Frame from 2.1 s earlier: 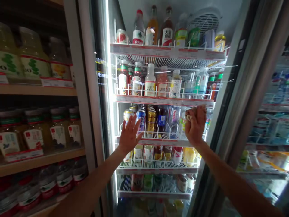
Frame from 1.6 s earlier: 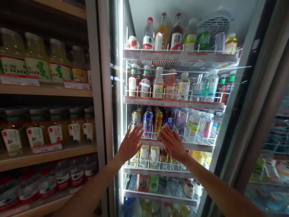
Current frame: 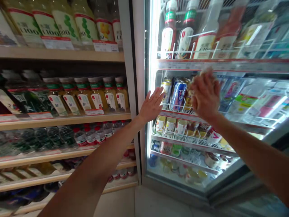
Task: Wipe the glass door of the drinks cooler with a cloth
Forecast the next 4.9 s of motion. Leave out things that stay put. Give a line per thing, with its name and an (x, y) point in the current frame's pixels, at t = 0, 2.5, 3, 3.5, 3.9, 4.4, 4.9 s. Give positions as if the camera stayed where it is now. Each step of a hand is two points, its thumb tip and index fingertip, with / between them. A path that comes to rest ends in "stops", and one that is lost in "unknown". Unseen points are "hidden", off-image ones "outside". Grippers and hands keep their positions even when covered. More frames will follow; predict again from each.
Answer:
crumpled beige cloth: (201, 83) outside (255, 47) outside outside (229, 26) outside
left hand: (160, 105)/(165, 92) (189, 83)/(192, 62) (178, 69)/(175, 46) (178, 70)/(176, 49) (174, 71)/(175, 48) (173, 60)/(171, 36) (170, 64)/(170, 42)
right hand: (192, 97)/(190, 84) outside (260, 58)/(259, 40) outside (283, 23)/outside (231, 44)/(225, 27) (262, 5)/outside

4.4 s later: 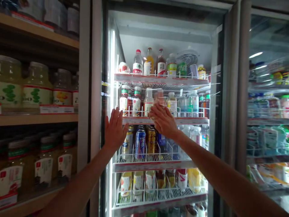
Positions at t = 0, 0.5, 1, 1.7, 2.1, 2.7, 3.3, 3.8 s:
crumpled beige cloth: (156, 107) (177, 93) (155, 101) (166, 112) (160, 105) (156, 104) (139, 88) (164, 89)
left hand: (128, 123)/(124, 110) (126, 126)/(124, 113) (126, 127)/(124, 113) (128, 129)/(124, 115) (163, 125)/(164, 110) (155, 112)/(157, 105) (146, 96)/(145, 86) (162, 94)/(164, 86)
right hand: (161, 116)/(155, 107) (166, 102)/(165, 94) (156, 112)/(151, 103) (168, 121)/(164, 111) (161, 119)/(165, 103) (179, 114)/(178, 104) (196, 103)/(198, 93) (198, 106)/(198, 96)

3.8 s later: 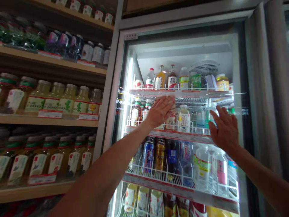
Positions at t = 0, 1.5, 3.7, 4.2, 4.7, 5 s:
crumpled beige cloth: (168, 102) (217, 105) (141, 172) (141, 141) (154, 175) (168, 174)
left hand: (165, 107)/(168, 99) (223, 115)/(228, 106) (133, 177)/(143, 175) (139, 162)/(148, 153) (146, 176)/(156, 172) (159, 175)/(168, 172)
right hand: (210, 121)/(209, 110) (277, 146)/(269, 133) unknown

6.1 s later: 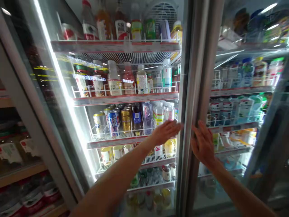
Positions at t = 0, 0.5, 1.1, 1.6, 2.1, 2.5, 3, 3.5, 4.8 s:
crumpled beige cloth: (176, 127) (172, 137) (136, 130) (97, 145) (127, 140) (141, 140) (153, 133) (138, 129) (141, 101)
left hand: (173, 136)/(182, 131) (164, 141)/(174, 137) (133, 140)/(130, 126) (89, 153)/(81, 144) (89, 153)/(79, 144) (92, 154)/(81, 145) (93, 154)/(83, 144) (93, 154)/(83, 144) (86, 144)/(77, 132)
right hand: (192, 137)/(192, 125) (184, 143)/(183, 131) (131, 148)/(125, 137) (103, 155)/(93, 148) (123, 148)/(117, 139) (130, 148)/(126, 139) (142, 142)/(141, 133) (147, 135)/(142, 126) (128, 114)/(127, 100)

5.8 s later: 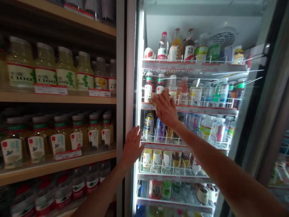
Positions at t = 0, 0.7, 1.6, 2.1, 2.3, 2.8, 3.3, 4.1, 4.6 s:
crumpled beige cloth: (159, 97) (159, 106) hidden hidden hidden (222, 103) (200, 98) (169, 89) (148, 64)
left hand: (144, 142)/(142, 130) (141, 139)/(139, 126) (173, 132)/(169, 119) (174, 122)/(169, 110) (176, 119)/(171, 105) (175, 118)/(172, 104) (172, 110)/(167, 96) (155, 106)/(149, 92) (143, 110)/(139, 99)
right hand: (154, 113)/(150, 102) (155, 121)/(154, 110) unknown

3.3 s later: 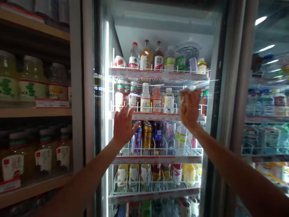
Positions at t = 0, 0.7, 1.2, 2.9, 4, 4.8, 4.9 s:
crumpled beige cloth: (167, 107) (135, 99) (108, 74) (200, 92) (152, 124) (136, 118) (168, 135)
left hand: (139, 121)/(132, 106) (120, 117)/(113, 103) (105, 123)/(102, 110) (153, 126)/(153, 113) (157, 144)/(142, 136) (148, 129)/(147, 119) (160, 139)/(166, 131)

